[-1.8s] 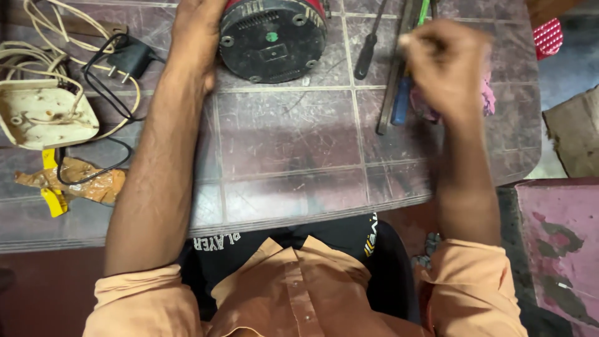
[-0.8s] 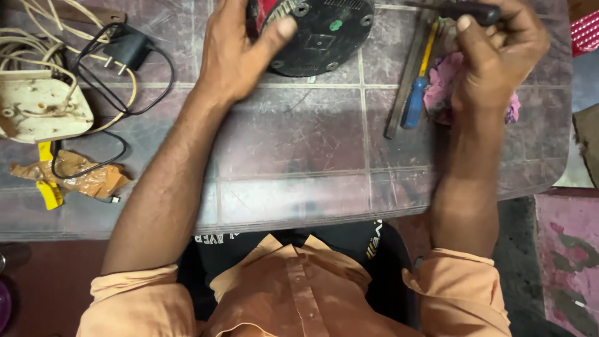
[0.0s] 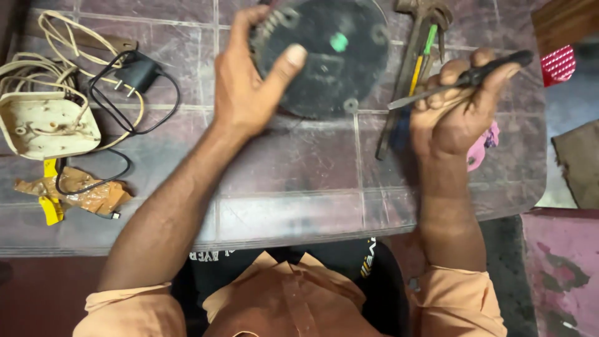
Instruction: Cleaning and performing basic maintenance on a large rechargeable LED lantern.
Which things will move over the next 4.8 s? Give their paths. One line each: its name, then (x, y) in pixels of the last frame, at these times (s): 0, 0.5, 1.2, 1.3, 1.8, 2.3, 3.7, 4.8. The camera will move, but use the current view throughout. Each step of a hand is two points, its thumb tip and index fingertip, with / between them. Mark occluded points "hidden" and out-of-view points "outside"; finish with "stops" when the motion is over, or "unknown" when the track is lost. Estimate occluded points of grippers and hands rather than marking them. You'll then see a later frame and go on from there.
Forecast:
red LED lantern with clear dome: (320, 54) (346, 46) (347, 38) (349, 36) (344, 37) (336, 34) (323, 41) (363, 24)
black-handled screwdriver: (463, 81) (450, 76) (469, 95) (470, 111) (405, 144) (373, 138) (405, 93) (432, 78)
left hand: (301, 50)/(268, 9) (343, 86)/(310, 22) (335, 70)/(303, 12) (335, 69)/(303, 12) (332, 69)/(295, 4) (332, 66)/(295, 10) (285, 41)/outside (339, 104)/outside
right hand: (517, 73)/(477, 66) (466, 75)/(451, 64) (464, 102)/(453, 82) (459, 121)/(452, 91) (382, 150)/(399, 127) (362, 136)/(373, 122) (363, 109)/(400, 51) (397, 93)/(431, 47)

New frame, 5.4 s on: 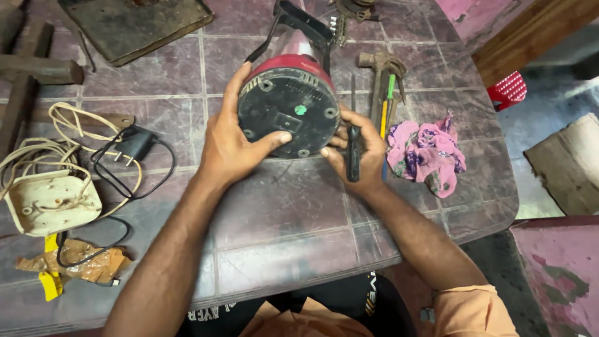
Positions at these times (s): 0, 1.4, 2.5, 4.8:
red LED lantern with clear dome: (290, 86) (294, 116) (302, 111) (283, 113)
black-handled screwdriver: (354, 133) (331, 162) (357, 142) (332, 117)
left hand: (288, 140)/(243, 62) (232, 106)/(235, 87) (244, 104)/(252, 106) (304, 185)/(249, 108)
right hand: (323, 148)/(342, 110) (298, 170)/(312, 150) (332, 137)/(346, 118) unknown

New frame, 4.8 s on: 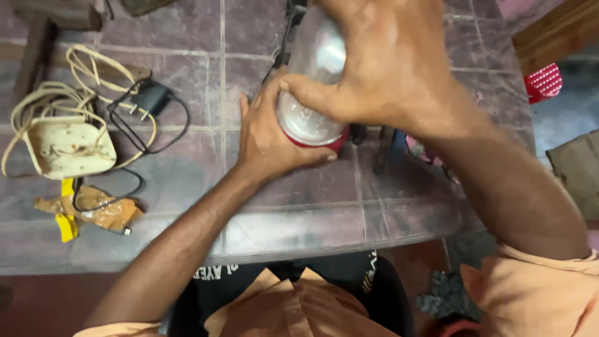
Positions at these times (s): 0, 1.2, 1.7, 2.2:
left hand: (329, 156)/(281, 73) (310, 159)/(261, 43) (344, 81)/(327, 25) (346, 72)/(321, 18)

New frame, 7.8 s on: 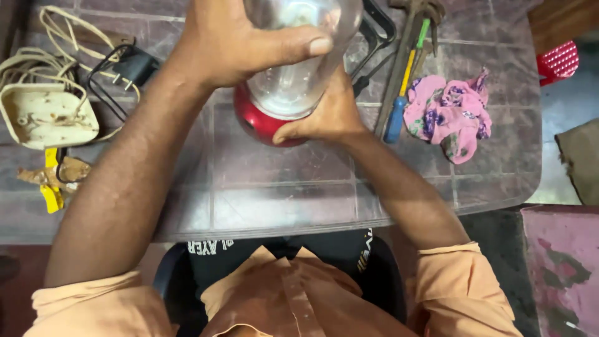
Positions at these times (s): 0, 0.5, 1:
red LED lantern with clear dome: (295, 67) (299, 50) (299, 51)
left hand: (318, 46)/outside (298, 57)/outside (304, 70)/outside
right hand: (275, 140)/(314, 33) (284, 141)/(287, 67) (284, 128)/(293, 59)

